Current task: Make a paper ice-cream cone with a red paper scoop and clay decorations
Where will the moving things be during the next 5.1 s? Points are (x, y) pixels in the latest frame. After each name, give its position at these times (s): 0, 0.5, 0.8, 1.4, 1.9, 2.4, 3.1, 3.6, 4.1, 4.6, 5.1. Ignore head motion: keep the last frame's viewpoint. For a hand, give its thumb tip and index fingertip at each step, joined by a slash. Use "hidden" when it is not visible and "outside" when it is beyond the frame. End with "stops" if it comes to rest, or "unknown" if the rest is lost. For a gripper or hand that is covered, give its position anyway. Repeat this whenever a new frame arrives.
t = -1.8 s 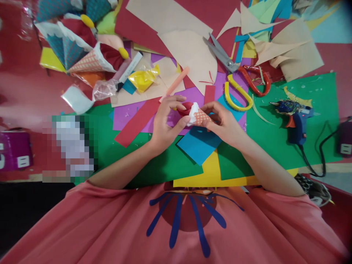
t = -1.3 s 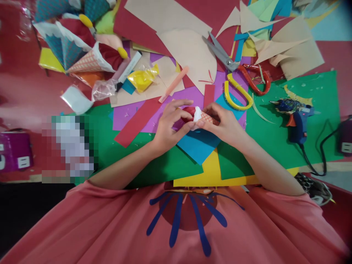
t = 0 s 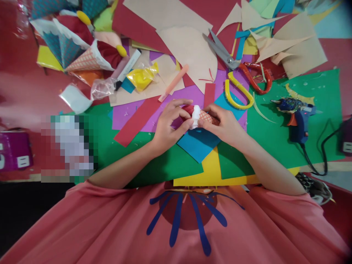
peach paper ice-cream cone with red scoop and yellow topper: (197, 117) (194, 110) (194, 109) (196, 113) (196, 117) (197, 117) (197, 118) (195, 116) (195, 117) stops
left hand: (194, 120)/(190, 122) (185, 111)/(183, 113) (186, 112)/(184, 113) (189, 116)/(185, 112) (185, 114)/(185, 112) (190, 118)/(187, 116) (190, 117)/(185, 115) (189, 117)/(186, 114) (188, 118)/(187, 111) (190, 121)/(190, 112) (192, 125)/(192, 117)
right hand: (195, 122)/(202, 119) (198, 116)/(197, 111) (197, 118)/(198, 109) (191, 125)/(200, 104) (190, 129)/(193, 101) (192, 129)/(195, 103) (192, 129)/(192, 105) (191, 126)/(197, 103) (193, 126)/(194, 109) (191, 128)/(194, 109) (189, 128)/(197, 110)

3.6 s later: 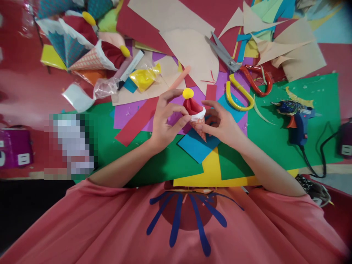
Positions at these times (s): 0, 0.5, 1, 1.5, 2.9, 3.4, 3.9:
left hand: (190, 117)/(188, 114) (190, 119)/(189, 112) (191, 121)/(191, 113) (193, 126)/(194, 117) (190, 123)/(198, 112) (193, 124)/(195, 116) (193, 122)/(192, 120)
right hand: (192, 127)/(198, 104) (195, 126)/(196, 110) (193, 128)/(195, 110) (191, 129)/(198, 111) (196, 126)/(195, 111) stops

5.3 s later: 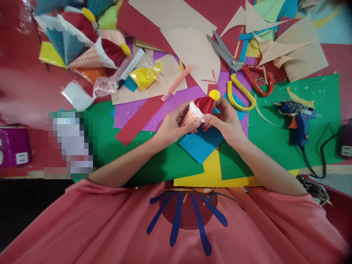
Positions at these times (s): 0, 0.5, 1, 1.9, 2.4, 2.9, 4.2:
peach paper ice-cream cone with red scoop and yellow topper: (196, 113) (199, 110) (205, 118) (206, 116) (206, 115) (198, 118) (188, 105)
left hand: (202, 122)/(199, 104) (205, 120)/(206, 115) (204, 125)/(209, 127) (203, 120)/(210, 128) (209, 122)/(208, 133) (205, 128)/(208, 127) (198, 118)/(198, 114)
right hand: (202, 114)/(210, 109) (217, 101)/(216, 106) (208, 109)/(206, 100) (209, 99)/(198, 105) (212, 99)/(191, 100) (213, 97)/(195, 98) (202, 129)/(199, 111)

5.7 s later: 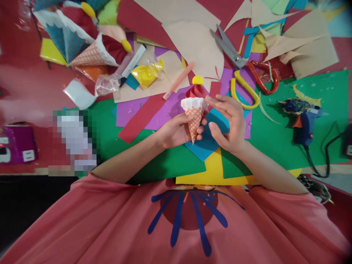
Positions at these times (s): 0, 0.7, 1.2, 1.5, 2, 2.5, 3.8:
left hand: (198, 116)/(205, 113) (200, 115)/(203, 119) (197, 114)/(198, 116) (199, 112)/(204, 113) (199, 117)/(207, 115) (196, 117)/(203, 118) (202, 108)/(207, 116)
right hand: (209, 125)/(212, 103) (205, 128)/(204, 108) (211, 129)/(204, 119) (213, 123)/(212, 104) (210, 123)/(212, 101) (210, 126)/(217, 100) (217, 111)/(223, 88)

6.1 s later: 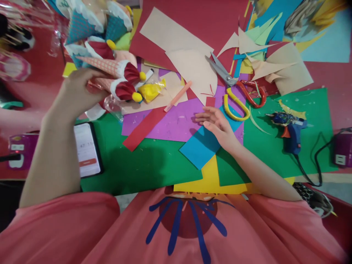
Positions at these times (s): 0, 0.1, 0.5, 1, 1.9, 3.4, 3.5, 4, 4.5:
beige paper semicircle: (196, 71) (196, 71) (196, 71) (196, 71) (223, 56) (194, 126) (194, 126) (191, 123) (188, 121)
short red paper strip: (210, 102) (210, 102) hidden hidden (225, 107) (216, 164) stops
left hand: (114, 89)/(110, 76) (112, 96)/(111, 81) (105, 104)/(102, 81) (187, 122)/(191, 116) (179, 114)/(176, 99) (187, 129)/(191, 113) (187, 127)/(190, 112) (183, 124)/(186, 109) (180, 122)/(184, 107)
right hand: (203, 122)/(203, 110) (202, 122)/(202, 112) (201, 118)/(195, 113) (201, 116)/(196, 102) (235, 91)/(230, 80) (227, 134)/(219, 131) (234, 133)/(225, 130) (240, 111)/(237, 92) (232, 104)/(236, 75)

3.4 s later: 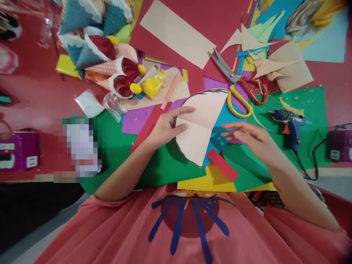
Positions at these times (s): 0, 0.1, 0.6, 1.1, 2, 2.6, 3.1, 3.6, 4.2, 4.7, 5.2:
beige paper semicircle: (199, 123) (198, 123) (195, 120) (191, 118) (187, 115) (189, 118) (193, 125) (193, 127) (194, 130) (195, 132) (197, 133)
scissors with red and yellow handles: (235, 79) (235, 79) (235, 79) (233, 78) (312, 92) (244, 154) (234, 151) (232, 151) (232, 154) stops
left hand: (192, 126)/(195, 110) (192, 124)/(193, 109) (187, 121)/(190, 106) (184, 119)/(187, 103) (180, 118)/(181, 100) (180, 124)/(182, 102) (183, 128)/(187, 107) (185, 129)/(190, 109) (186, 131)/(192, 111) (187, 133)/(194, 112) (187, 135)/(194, 112)
right hand: (231, 130)/(222, 128) (238, 130)/(229, 127) (242, 108)/(239, 89) (234, 102)/(238, 73) (321, 101)/(280, 107) (250, 165)/(235, 161) (235, 164)/(228, 160) (234, 165)/(226, 160) (234, 170)/(228, 161) unknown

